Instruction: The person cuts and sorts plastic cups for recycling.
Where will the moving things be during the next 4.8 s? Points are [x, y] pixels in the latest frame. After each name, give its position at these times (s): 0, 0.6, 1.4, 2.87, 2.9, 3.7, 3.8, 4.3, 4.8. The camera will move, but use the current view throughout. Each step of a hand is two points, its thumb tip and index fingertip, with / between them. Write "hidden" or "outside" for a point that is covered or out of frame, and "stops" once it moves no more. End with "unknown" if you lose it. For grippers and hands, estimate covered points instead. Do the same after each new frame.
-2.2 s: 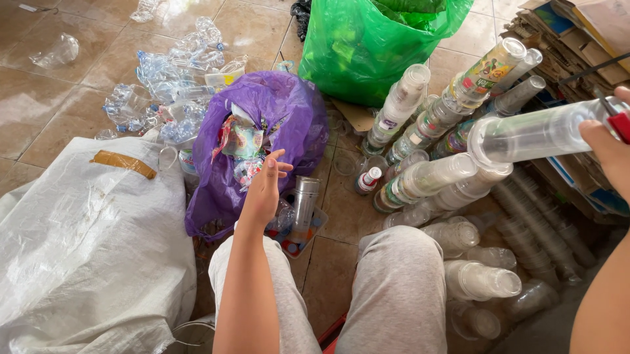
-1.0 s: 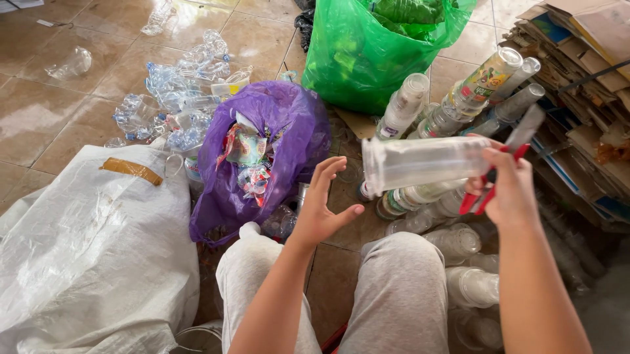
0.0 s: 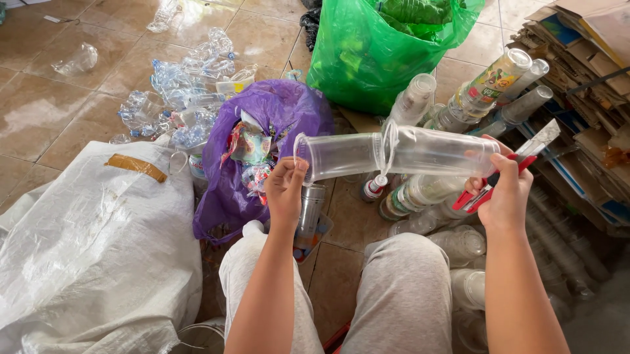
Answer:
red utility knife: [506, 173] [467, 176] [369, 184] [519, 151] [530, 152] [437, 200] [426, 204] [436, 187] [365, 183]
nested clear plastic cups: [399, 154] [381, 173] [352, 193] [341, 213] [341, 213] [341, 213] [341, 213] [341, 213] hidden
clear plastic cup: [453, 179] [453, 179] [453, 179] [467, 156] [472, 156] [371, 175] [360, 176] [376, 167] [353, 198]
left hand: [303, 166]/[305, 172] [312, 165]/[316, 174] [252, 161]/[275, 144] [289, 163]/[287, 154] [288, 163]/[287, 154] [357, 192]/[349, 154] [349, 178]/[338, 160] [332, 174]/[305, 182] [278, 160]/[283, 159]
right hand: [497, 158]/[485, 139] [448, 167]/[446, 150] [357, 188]/[369, 177] [501, 152]/[520, 140] [509, 152]/[530, 137] [422, 184]/[427, 169] [404, 195]/[410, 179] [408, 181]/[420, 169] [357, 194]/[371, 185]

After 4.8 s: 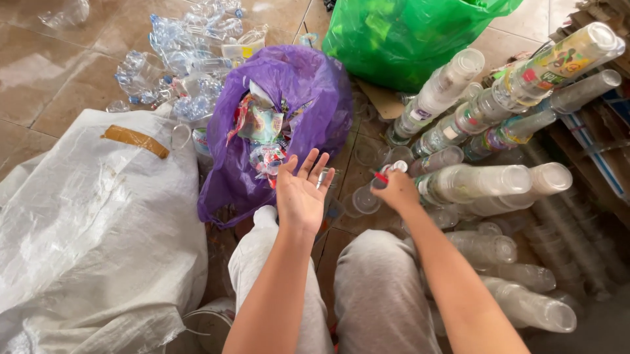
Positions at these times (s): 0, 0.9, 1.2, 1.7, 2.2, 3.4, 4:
red utility knife: [380, 179] [513, 176] [505, 174] [629, 191] [493, 196] [342, 191] [337, 193]
clear plastic cup: [368, 198] [361, 219] [361, 219] [361, 219] [361, 219] hidden hidden
clear plastic cup: [492, 182] [492, 182] [498, 196] outside [468, 203] [305, 196] [306, 196]
left hand: [290, 159]/[295, 155] [299, 163]/[295, 160] [301, 167]/[299, 165] [301, 166]/[305, 155] [382, 193]/[366, 152] [317, 165]/[286, 137] [309, 163]/[287, 141]
right hand: [370, 191]/[386, 181] [479, 184]/[510, 167] [477, 179]/[507, 163] [581, 170]/outside [484, 175]/[495, 157] [352, 203]/[341, 179] [344, 205]/[336, 182]

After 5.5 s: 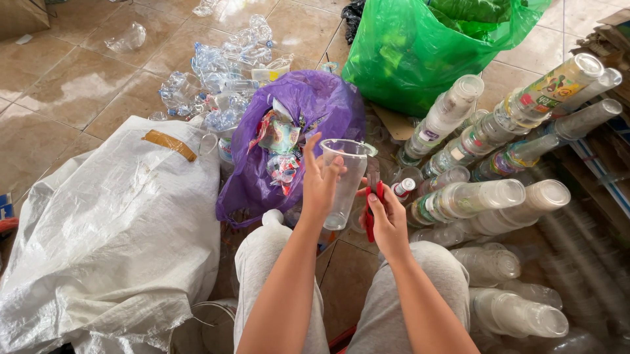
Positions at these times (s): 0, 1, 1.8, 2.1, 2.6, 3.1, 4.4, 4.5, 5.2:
red utility knife: [373, 197] [347, 193] [387, 200] [378, 203] [367, 194] [357, 197] [382, 197] [386, 195] [362, 192]
clear plastic cup: [343, 182] [325, 182] [334, 184] [344, 190] [329, 177] [322, 180] [347, 189] [347, 185] [333, 177]
left hand: [341, 157]/[319, 138] [344, 159]/[311, 139] [316, 153]/[302, 140] [347, 161]/[327, 140] [356, 164]/[323, 138] [338, 155]/[312, 140] [348, 163]/[329, 141] [349, 161]/[324, 142] [347, 156]/[313, 146]
right hand: [372, 192]/[361, 183] [356, 208]/[341, 181] [369, 197]/[372, 177] [370, 199]/[372, 178] [375, 205]/[365, 185] [365, 208]/[354, 187] [363, 200]/[371, 180] [375, 195]/[376, 178] [370, 204]/[365, 182]

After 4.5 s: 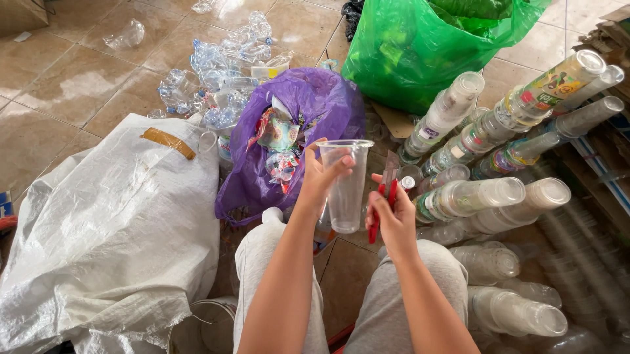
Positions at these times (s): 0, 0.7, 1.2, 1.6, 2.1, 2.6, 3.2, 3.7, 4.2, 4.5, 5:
red utility knife: [385, 195] [361, 191] [357, 191] [343, 202] [391, 206] [411, 190] [386, 187] [381, 200] [375, 190] [455, 137] [546, 174]
clear plastic cup: [345, 185] [330, 177] [327, 176] [323, 176] [286, 160] [355, 163] [372, 211] [364, 214] [375, 217] stops
left hand: [347, 160]/[323, 141] [345, 155]/[311, 145] [343, 162]/[309, 149] [345, 166]/[309, 148] [254, 134]/[246, 146] [302, 151]/[292, 164] [259, 161]/[271, 157] [247, 156]/[267, 149] [259, 151]/[282, 140] [293, 137]/[300, 130] [320, 155]/[322, 141]
right hand: [373, 194]/[375, 177] [369, 203]/[363, 182] [365, 205]/[359, 184] [351, 215]/[344, 196] [374, 207]/[379, 208] [400, 180]/[407, 182] [385, 208]/[393, 192] [378, 214]/[385, 206] [383, 198]/[386, 196] [448, 151]/[456, 154] [521, 184]/[541, 199]

